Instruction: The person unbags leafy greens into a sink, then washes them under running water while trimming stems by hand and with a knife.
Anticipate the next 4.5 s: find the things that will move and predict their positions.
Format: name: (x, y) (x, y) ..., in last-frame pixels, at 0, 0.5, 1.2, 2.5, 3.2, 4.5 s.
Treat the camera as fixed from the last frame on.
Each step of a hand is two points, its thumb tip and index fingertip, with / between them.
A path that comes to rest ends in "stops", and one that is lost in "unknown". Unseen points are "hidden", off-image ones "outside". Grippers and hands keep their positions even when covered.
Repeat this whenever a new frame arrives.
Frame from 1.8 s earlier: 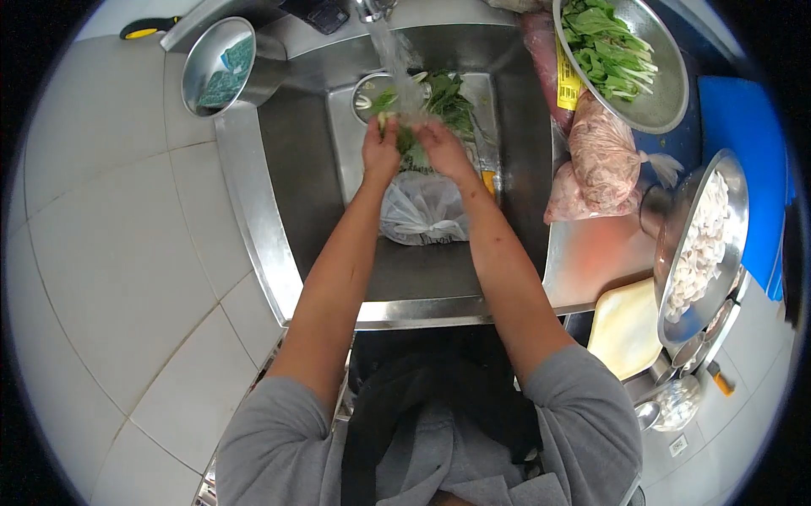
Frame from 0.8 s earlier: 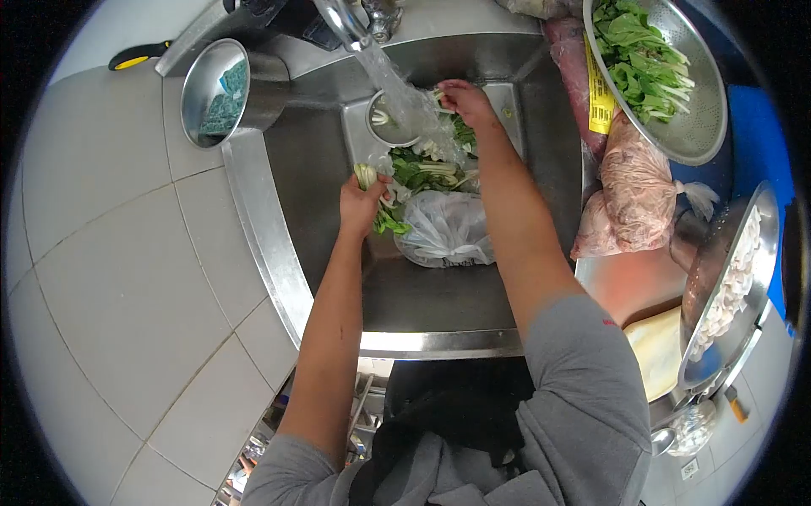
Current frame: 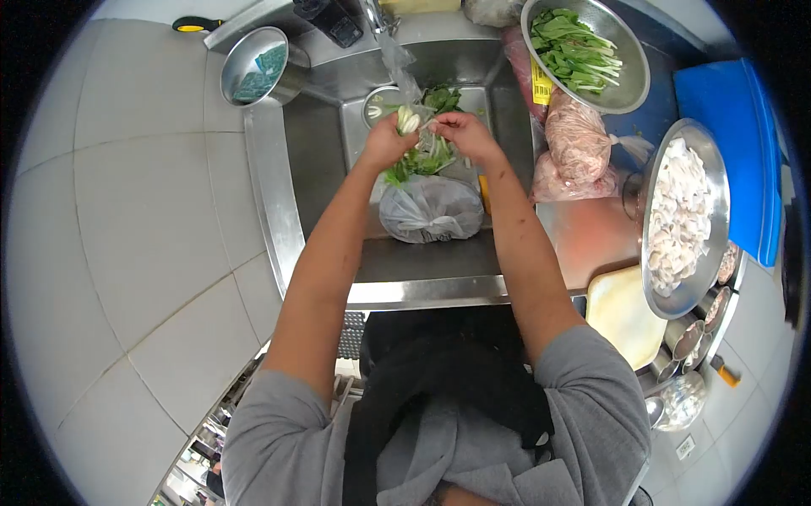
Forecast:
bunch of leafy greens: (403, 147) (367, 147) (427, 146) (400, 197) (376, 197) (392, 180)
knife with orange handle: (483, 183) (483, 183) (483, 183) hidden (473, 164) (458, 189)
left hand: (418, 133)/(408, 121) (374, 135)/(367, 124) (425, 132)/(415, 120) (398, 204)/(395, 205) (381, 187)/(371, 187) (414, 172)/(397, 168)
right hand: (431, 125)/(430, 124) (416, 103)/(411, 100) (419, 111)/(410, 103) (453, 166)/(458, 156) (465, 178)/(473, 179) (464, 211)/(471, 210)

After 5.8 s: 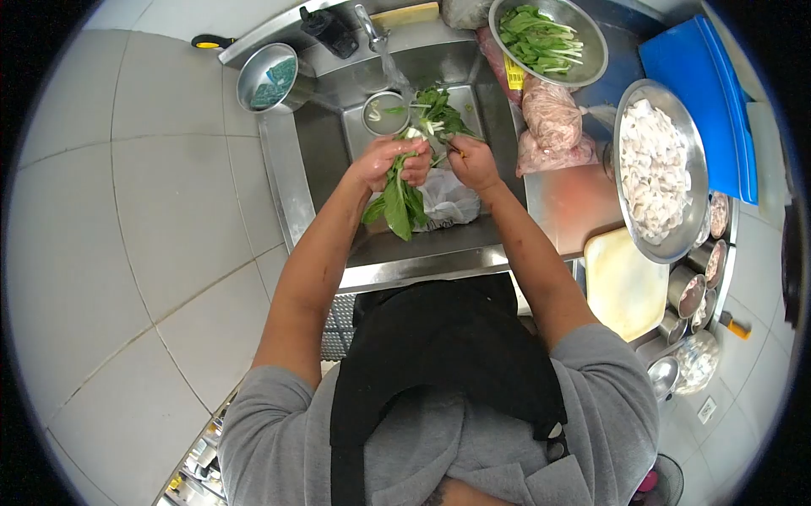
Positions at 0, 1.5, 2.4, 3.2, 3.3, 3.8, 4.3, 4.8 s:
bunch of leafy greens: (398, 183) (541, 39) (541, 39) (541, 39) (541, 39) hidden hidden hidden
knife with orange handle: (438, 139) (479, 166) (480, 173) stops
small green leaf stalk: hidden hidden hidden (578, 17) (588, 19) (532, 326) hidden hidden
left hand: (422, 140)/(417, 154) (504, 63)/(496, 41) (398, 213)/(397, 199) (406, 198)/(409, 186) (408, 188)/(412, 178) (397, 102)/(400, 98) (381, 148)/(384, 146) (375, 194)/(375, 189)
right hand: (452, 152)/(455, 148) (481, 182)/(489, 172) (565, 36)/(555, 29) (587, 16)/(587, 13) (600, 25)/(598, 19) (541, 342)/(542, 340) (530, 323)/(534, 321) (427, 154)/(426, 150)

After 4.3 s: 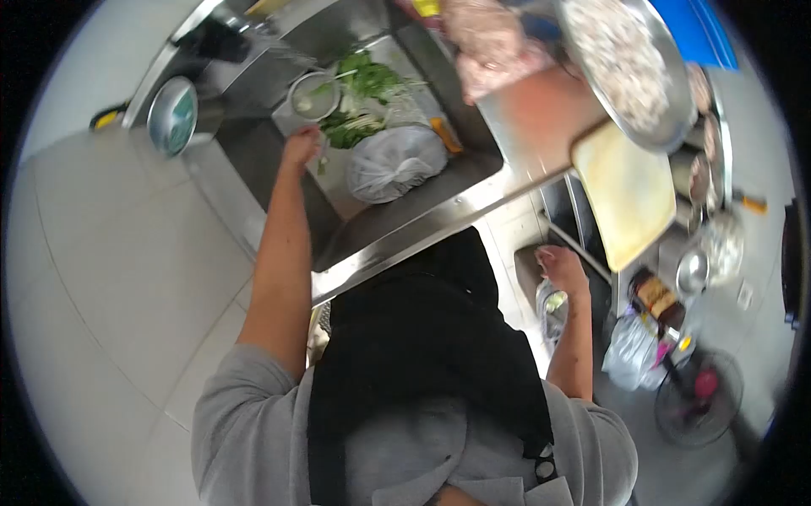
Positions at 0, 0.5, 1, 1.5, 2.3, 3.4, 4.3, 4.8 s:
bunch of leafy greens: hidden (351, 126) (345, 123) (338, 115) (314, 131) (342, 97) (335, 103) (334, 107)
left hand: (316, 132)/(319, 129) (328, 181)/(327, 176) (337, 125)/(324, 111) (335, 90)/(331, 86) (298, 125)/(288, 118) (319, 84)/(315, 83) (311, 90)/(314, 83) (321, 92)/(305, 83)
right hand: (540, 258)/(544, 254) (369, 118)/(367, 115) (341, 120)/(338, 113) (350, 113)/(351, 111) (376, 75)/(375, 72) (330, 77)/(327, 72) (323, 75)/(326, 79) (312, 76)/(313, 76)

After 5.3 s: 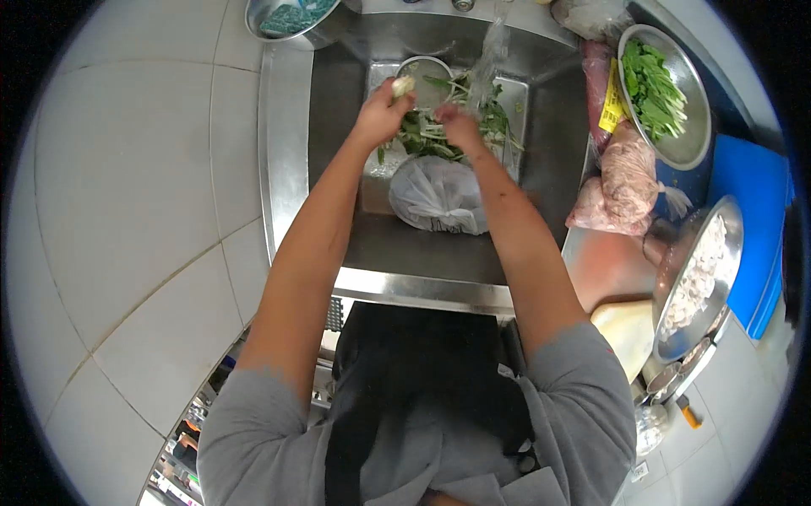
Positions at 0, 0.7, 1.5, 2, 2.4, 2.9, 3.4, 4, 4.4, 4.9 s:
bunch of leafy greens: (403, 116) (401, 141) (455, 129) (452, 122) (467, 131) (476, 141) (456, 152) (467, 124) (446, 99) (390, 122)
left hand: (411, 96)/(404, 86) (419, 125)/(418, 120) (466, 104)/(459, 97) (477, 97)/(470, 98) (496, 102)/(490, 95) (496, 115)/(499, 110) (484, 136)/(478, 131) (471, 99)/(471, 93) (458, 82)/(456, 74) (393, 104)/(396, 100)
right hand: (440, 117)/(433, 113) (457, 119)/(464, 115) (483, 97)/(474, 97) (484, 97)/(481, 92) (505, 102)/(508, 97) (505, 114)/(509, 107) (566, 185)/(563, 179) (508, 429)/(519, 430) (555, 345)/(560, 329) (452, 153)/(449, 149)

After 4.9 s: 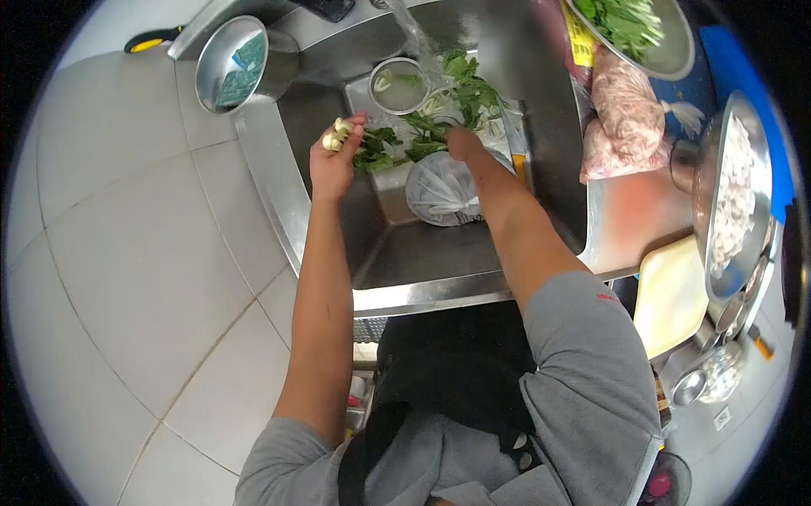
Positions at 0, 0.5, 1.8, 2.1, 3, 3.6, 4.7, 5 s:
bunch of leafy greens: (362, 143) (385, 137) (427, 121) (433, 123) (413, 127) (419, 118) (401, 168) (397, 153)
left hand: (357, 126)/(361, 120) (391, 117)/(387, 112) (428, 81)/(428, 82) (443, 81)/(443, 79) (413, 86)/(411, 86) (434, 87)/(405, 66) (416, 156)/(400, 146) (417, 147)/(404, 137)
right hand: (451, 143)/(449, 140) (450, 106)/(450, 103) (435, 85)/(431, 75) (458, 79)/(450, 71) (450, 70)/(439, 68) (424, 73)/(420, 66) (516, 164)/(518, 164) (511, 158)/(520, 156)

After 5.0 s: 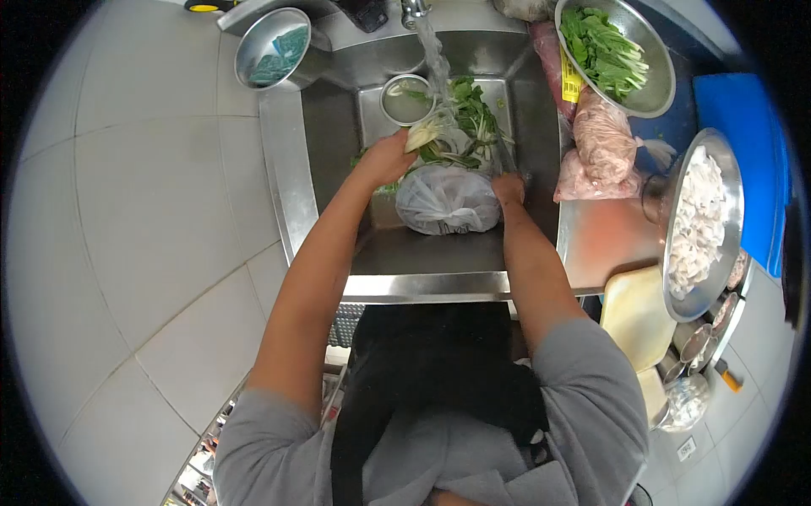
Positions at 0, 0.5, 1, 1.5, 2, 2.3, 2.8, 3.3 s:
knife with orange handle: (503, 164) (467, 169) (461, 165) (408, 153) (386, 169) (375, 161) (358, 148) (316, 131)
bunch of leafy greens: (398, 154) (422, 172) (417, 177) (367, 163) (335, 163) (330, 165) (314, 157) (300, 197)
left hand: (416, 152)/(406, 142) (443, 173)/(432, 154) (439, 174)/(429, 153) (387, 168)/(380, 149) (356, 165)/(350, 152) (349, 164)/(347, 152) (340, 156)/(336, 140) (302, 164)/(307, 169)
right hand: (497, 179)/(506, 179) (467, 189)/(472, 185) (469, 202)/(474, 197) (420, 194)/(429, 196) (395, 203)/(408, 205) (386, 198)/(403, 201) (371, 180)/(390, 190) (332, 167)/(343, 163)

